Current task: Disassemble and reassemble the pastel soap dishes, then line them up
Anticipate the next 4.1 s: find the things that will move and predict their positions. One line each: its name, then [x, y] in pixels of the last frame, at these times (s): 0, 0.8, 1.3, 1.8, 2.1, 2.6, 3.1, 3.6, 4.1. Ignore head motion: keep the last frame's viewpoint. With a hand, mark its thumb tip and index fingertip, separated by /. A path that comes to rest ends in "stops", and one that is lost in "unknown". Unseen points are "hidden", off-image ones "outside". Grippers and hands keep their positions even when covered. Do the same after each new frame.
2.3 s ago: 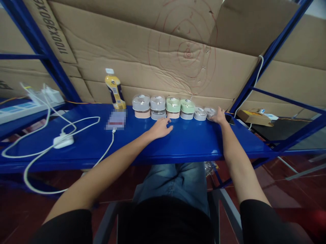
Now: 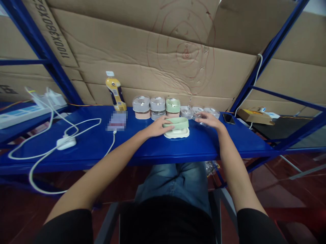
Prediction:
green soap dish: [177, 125] [178, 128] [179, 129] [180, 131] [193, 121] [212, 107] stops
green soap dish: [173, 105] [173, 105] [173, 105] [173, 105] [173, 105] [173, 105] [173, 105] [171, 103] [178, 113]
left hand: [174, 128]/[174, 127] [178, 136]/[178, 118] [179, 140]/[178, 116] [177, 141]/[178, 121] [175, 139]/[177, 124] [177, 134]/[176, 128] [177, 133]/[177, 128] [177, 133]/[176, 128] [173, 120]/[170, 111]
right hand: [194, 121]/[194, 116] [185, 129]/[181, 116] [177, 136]/[172, 122] [181, 143]/[178, 122] [194, 129]/[196, 114] [209, 109]/[221, 104] [196, 103]/[202, 96] [167, 109]/[175, 102] [185, 120]/[182, 108]

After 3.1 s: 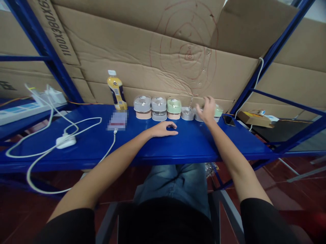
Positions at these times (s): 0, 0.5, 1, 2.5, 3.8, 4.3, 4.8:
green soap dish: [174, 106] [172, 104] [179, 114] [171, 123] [181, 129] stops
left hand: [178, 134]/[177, 129] [178, 134]/[177, 129] [174, 121]/[171, 112] [169, 127]/[169, 121] [179, 142]/[180, 114] [179, 143]/[178, 115] [177, 139]/[176, 117]
right hand: [197, 105]/[203, 98] [168, 110]/[176, 103] [186, 121]/[183, 109] [195, 130]/[194, 120] [180, 136]/[176, 122] [179, 137]/[175, 123] [183, 142]/[182, 122]

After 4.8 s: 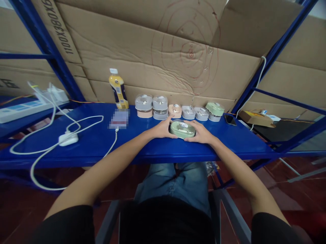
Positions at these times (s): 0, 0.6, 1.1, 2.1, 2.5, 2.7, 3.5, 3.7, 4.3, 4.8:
green soap dish: [182, 129] [200, 106] [203, 107] stops
pink soap dish: [175, 110] [175, 110] [173, 112] [176, 117] [177, 121] [176, 124] [176, 126] [177, 126] [176, 125] [180, 128]
left hand: [178, 138]/[177, 116] [177, 133]/[176, 120] [176, 132]/[176, 122] [174, 127]/[173, 123] [169, 120]/[169, 116] [174, 127]/[169, 112] [174, 133]/[175, 123] [174, 130]/[176, 126] [174, 131]/[173, 115] [177, 138]/[175, 115]
right hand: [184, 140]/[183, 121] [196, 106]/[205, 104] [175, 114]/[176, 106] [173, 116]/[177, 114] [173, 121]/[176, 115] [175, 129]/[174, 116] [186, 125]/[185, 118] [189, 121]/[189, 115] [185, 127]/[183, 114] [177, 134]/[174, 121]

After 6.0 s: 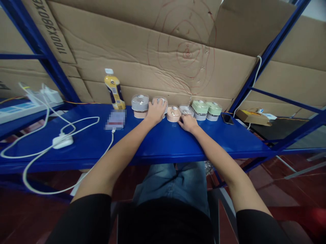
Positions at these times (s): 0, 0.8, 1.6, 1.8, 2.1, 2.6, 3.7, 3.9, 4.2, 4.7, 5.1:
gray soap dish: [160, 105] [176, 118] [176, 126] [175, 128] [176, 127] [172, 121] [176, 127] [176, 126] [186, 104] stops
gray soap dish: [157, 114] [157, 114] [157, 114] [157, 114] [157, 114] [157, 114] [157, 114] [157, 114] [159, 112] [156, 114] [159, 120]
left hand: [166, 115]/[168, 102] [170, 127]/[177, 116] [174, 138]/[175, 115] [173, 138]/[175, 117] [175, 134]/[176, 127] [172, 128]/[170, 113] [174, 137]/[178, 117] [173, 136]/[173, 113] [167, 120]/[165, 105] [166, 118]/[162, 111] [165, 126]/[166, 116]
right hand: [177, 122]/[179, 120] [180, 118]/[179, 107] [176, 130]/[175, 117] [180, 123]/[180, 117] [189, 112]/[190, 108] [186, 117]/[186, 108] [174, 138]/[170, 119] [177, 138]/[173, 118] [180, 111]/[189, 100] [178, 105]/[188, 101] [180, 104]/[185, 102]

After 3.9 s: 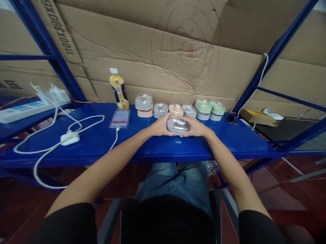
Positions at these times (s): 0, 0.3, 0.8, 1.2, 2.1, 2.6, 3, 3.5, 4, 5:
gray soap dish: [178, 125] [188, 104] [187, 105] [187, 104] [190, 105] stops
gray soap dish: [160, 110] [163, 112] [161, 114] [163, 120] [179, 128] [173, 120] [179, 125] [177, 126] [164, 126] [162, 111]
left hand: [176, 135]/[176, 113] [170, 119]/[167, 104] [168, 117]/[165, 110] [167, 126]/[168, 116] [177, 135]/[179, 127] [171, 124]/[172, 118] [179, 135]/[179, 115] [178, 135]/[177, 117] [162, 132]/[163, 122] [154, 105]/[141, 95]
right hand: [180, 138]/[175, 118] [183, 110]/[191, 100] [181, 104]/[191, 101] [182, 103]/[188, 101] [191, 113]/[193, 108] [189, 117]/[192, 109] [179, 133]/[176, 117] [175, 136]/[172, 118] [170, 128]/[167, 117] [177, 124]/[177, 123]

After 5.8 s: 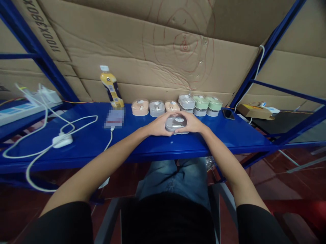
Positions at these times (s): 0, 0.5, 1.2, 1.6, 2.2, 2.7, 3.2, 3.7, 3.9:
gray soap dish: [176, 123] [177, 125] [173, 119] [178, 123] [177, 125] [169, 96] [173, 101] stops
left hand: [172, 133]/[179, 114] [174, 134]/[179, 123] [171, 125]/[170, 112] [177, 134]/[176, 111] [176, 134]/[179, 116] [172, 106]/[161, 92] [178, 105]/[168, 98] [149, 105]/[145, 101] [149, 114]/[145, 107]
right hand: [174, 133]/[172, 113] [189, 116]/[190, 110] [190, 119]/[192, 109] [179, 132]/[174, 115] [177, 134]/[173, 118] [200, 101]/[196, 103] [200, 102]/[198, 106] [199, 103]/[197, 109] [197, 104]/[196, 109]

